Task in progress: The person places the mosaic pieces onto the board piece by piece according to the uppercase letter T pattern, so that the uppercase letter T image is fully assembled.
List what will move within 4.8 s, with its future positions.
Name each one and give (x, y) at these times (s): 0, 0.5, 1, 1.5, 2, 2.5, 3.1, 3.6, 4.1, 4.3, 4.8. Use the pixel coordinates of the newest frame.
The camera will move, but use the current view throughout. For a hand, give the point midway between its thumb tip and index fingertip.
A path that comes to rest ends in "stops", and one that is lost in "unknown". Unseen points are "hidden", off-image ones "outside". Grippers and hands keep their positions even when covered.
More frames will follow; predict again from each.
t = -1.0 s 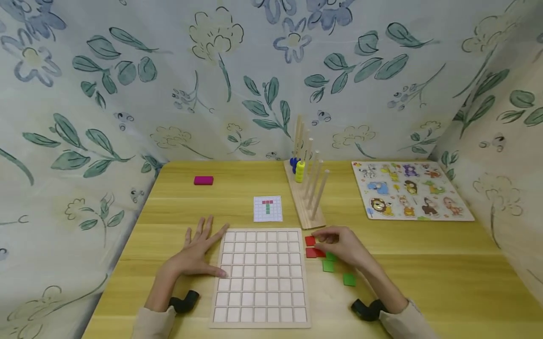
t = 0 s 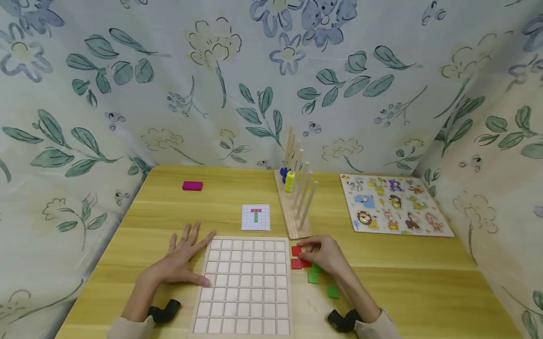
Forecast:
red square tile: (296, 250) (297, 249) (294, 252) (266, 255) (260, 254) stops
right hand: (304, 253) (304, 253) (299, 255) (272, 258) (265, 257) (264, 256) (264, 256) (268, 254) (298, 255) (305, 259) (301, 264)

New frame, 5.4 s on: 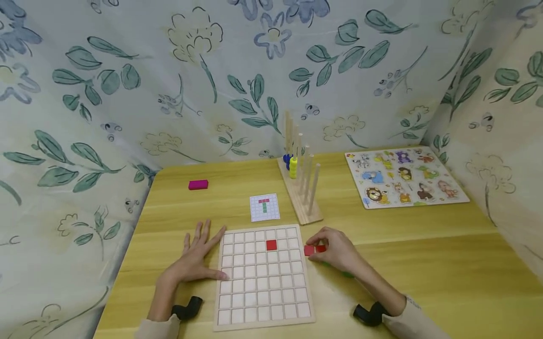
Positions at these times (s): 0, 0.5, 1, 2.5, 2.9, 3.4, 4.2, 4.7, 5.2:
red square tile: (310, 250) (309, 251) (310, 247) (261, 244) stops
right hand: (312, 253) (312, 254) (314, 248) (264, 248) (263, 248) (261, 248) (260, 249) (259, 249) (261, 244)

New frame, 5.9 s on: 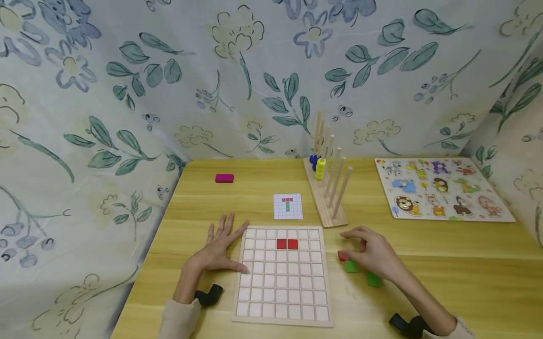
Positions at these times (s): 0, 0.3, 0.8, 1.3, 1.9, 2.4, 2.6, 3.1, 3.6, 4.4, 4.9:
red square tile: (342, 257) (342, 257) (344, 257) (341, 255) (339, 252) (337, 246) (333, 242) (302, 240) (270, 242) stops
right hand: (345, 245) (349, 252) (345, 257) (343, 257) (341, 255) (340, 248) (337, 244) (305, 243) (271, 246) stops

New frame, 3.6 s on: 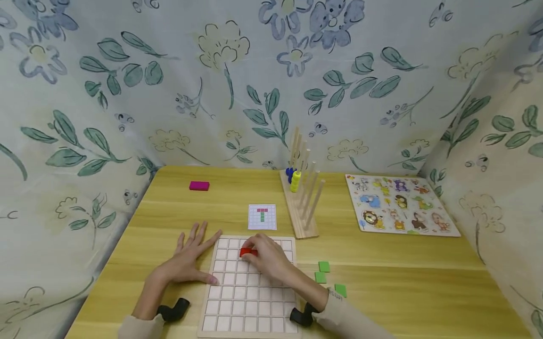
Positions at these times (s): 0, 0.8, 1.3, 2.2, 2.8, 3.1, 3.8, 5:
right hand: (245, 255) (246, 256) (244, 256) (245, 254) (279, 250) (312, 251) (329, 263) (330, 265)

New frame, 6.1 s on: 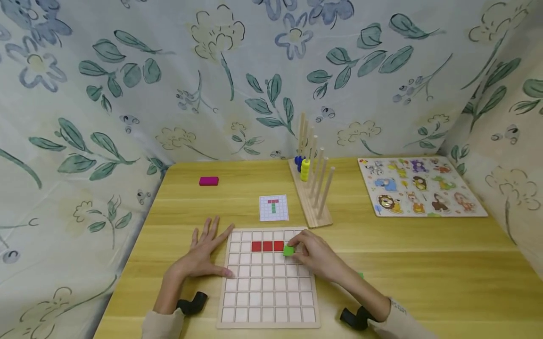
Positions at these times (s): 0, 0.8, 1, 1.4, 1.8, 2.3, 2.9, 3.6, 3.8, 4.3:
green square tile: (288, 250) (267, 257) stops
green square tile: (335, 266) (335, 266) (335, 266) (335, 266) (335, 266) (335, 266) (335, 266) (336, 265) (335, 264) (325, 260)
right hand: (294, 253) (272, 260) (271, 259) (271, 259) (270, 259) (277, 257) (337, 263) (338, 266) (338, 267) (330, 262)

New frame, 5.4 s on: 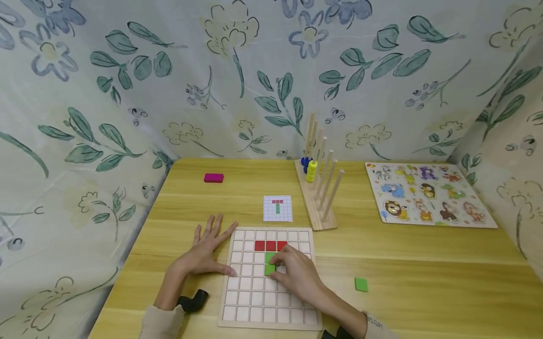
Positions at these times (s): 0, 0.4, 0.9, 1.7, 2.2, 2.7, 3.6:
green square tile: (361, 284) (361, 284) (361, 284) (361, 284) (361, 284) (361, 281) (312, 269)
right hand: (274, 273) (273, 273) (273, 274) (349, 267) (367, 282) (365, 285) (316, 273)

